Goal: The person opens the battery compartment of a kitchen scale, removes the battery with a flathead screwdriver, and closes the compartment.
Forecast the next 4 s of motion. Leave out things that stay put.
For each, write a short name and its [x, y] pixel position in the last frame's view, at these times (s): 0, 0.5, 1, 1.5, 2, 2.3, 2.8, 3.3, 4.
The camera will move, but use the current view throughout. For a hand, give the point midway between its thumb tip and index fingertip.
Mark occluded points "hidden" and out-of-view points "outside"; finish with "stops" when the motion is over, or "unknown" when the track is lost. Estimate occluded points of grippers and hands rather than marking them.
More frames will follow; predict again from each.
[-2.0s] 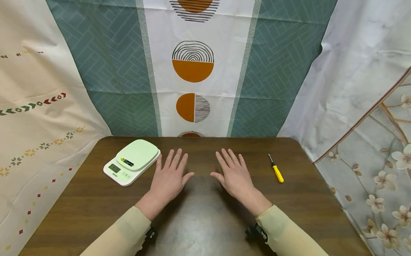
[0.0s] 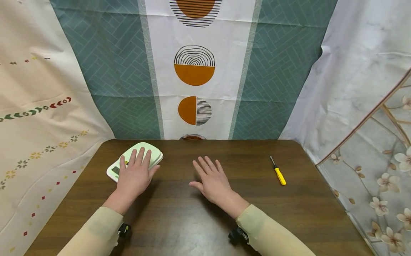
left hand: [151, 159] [142, 159] [136, 157] [133, 154] [130, 154] [128, 155] [128, 156] [130, 157] [133, 159]
right hand: [190, 173] [183, 171] [177, 171] [172, 171] [170, 170] stops

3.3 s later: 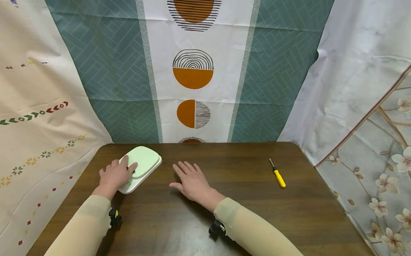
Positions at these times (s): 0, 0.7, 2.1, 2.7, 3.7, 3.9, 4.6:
pale green kitchen scale: [135, 169] [138, 171] [148, 175] [153, 176] [162, 177] [163, 178] [171, 179]
left hand: [129, 161] [131, 163] [140, 168] [145, 169] [156, 173] [157, 174] [165, 177]

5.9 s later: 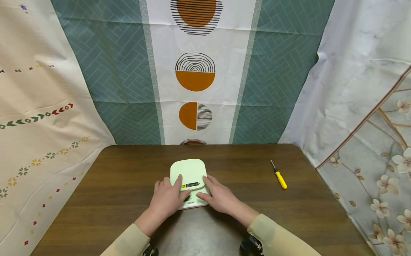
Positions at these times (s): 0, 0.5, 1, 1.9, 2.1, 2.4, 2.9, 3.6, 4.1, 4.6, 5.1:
pale green kitchen scale: [189, 184] [196, 186] [202, 187] [211, 188] [212, 189] [211, 189] [212, 189] [211, 188] [212, 185] [212, 177] [212, 169]
left hand: [183, 185] [189, 187] [196, 189] [204, 191] [204, 191] [200, 186] [200, 182] [201, 181] [202, 177] [201, 168] [200, 162]
right hand: [198, 185] [205, 188] [212, 189] [220, 190] [220, 190] [222, 184] [221, 177] [220, 175] [225, 169] [229, 162] [230, 158]

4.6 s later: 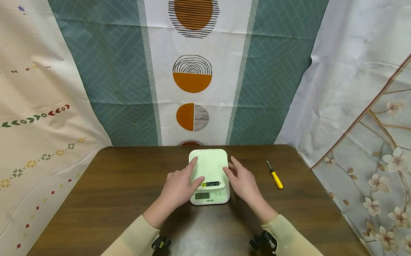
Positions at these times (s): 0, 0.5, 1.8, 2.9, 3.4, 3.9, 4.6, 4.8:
pale green kitchen scale: [209, 177] [210, 170] [212, 161] [210, 169] [210, 172] stops
left hand: [198, 168] [198, 163] [198, 162] [197, 180] [196, 186] [197, 191] [195, 169] [196, 168]
right hand: [226, 162] [227, 158] [227, 157] [224, 174] [223, 178] [221, 181] [213, 197] [212, 201]

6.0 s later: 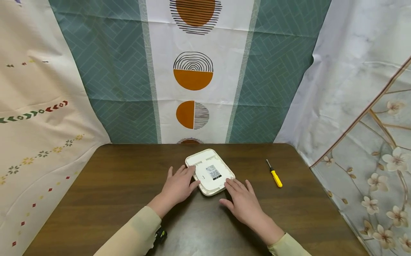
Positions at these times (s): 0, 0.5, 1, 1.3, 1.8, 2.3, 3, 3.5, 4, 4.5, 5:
left hand: [196, 175] [197, 184] [201, 190] [203, 193] [203, 197] [195, 183] [194, 175] [195, 177] unknown
right hand: [221, 193] [226, 184] [228, 176] [227, 175] [225, 173] [224, 173] [211, 176] [209, 180] stops

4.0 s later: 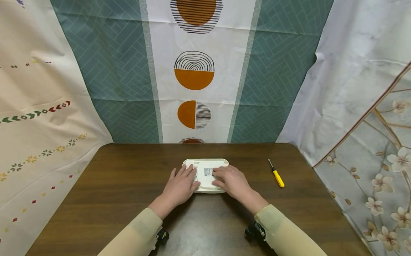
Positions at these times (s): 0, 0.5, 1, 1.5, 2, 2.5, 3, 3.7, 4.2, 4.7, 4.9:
small white battery cover: [212, 179] [212, 179] [212, 179] [213, 179] [213, 179] [214, 179] [214, 178] [215, 177] [216, 175] [220, 171] [225, 169]
right hand: [210, 179] [211, 178] [211, 179] [212, 180] [212, 180] [212, 179] [214, 178] [214, 178] [214, 177] [219, 174] [224, 171]

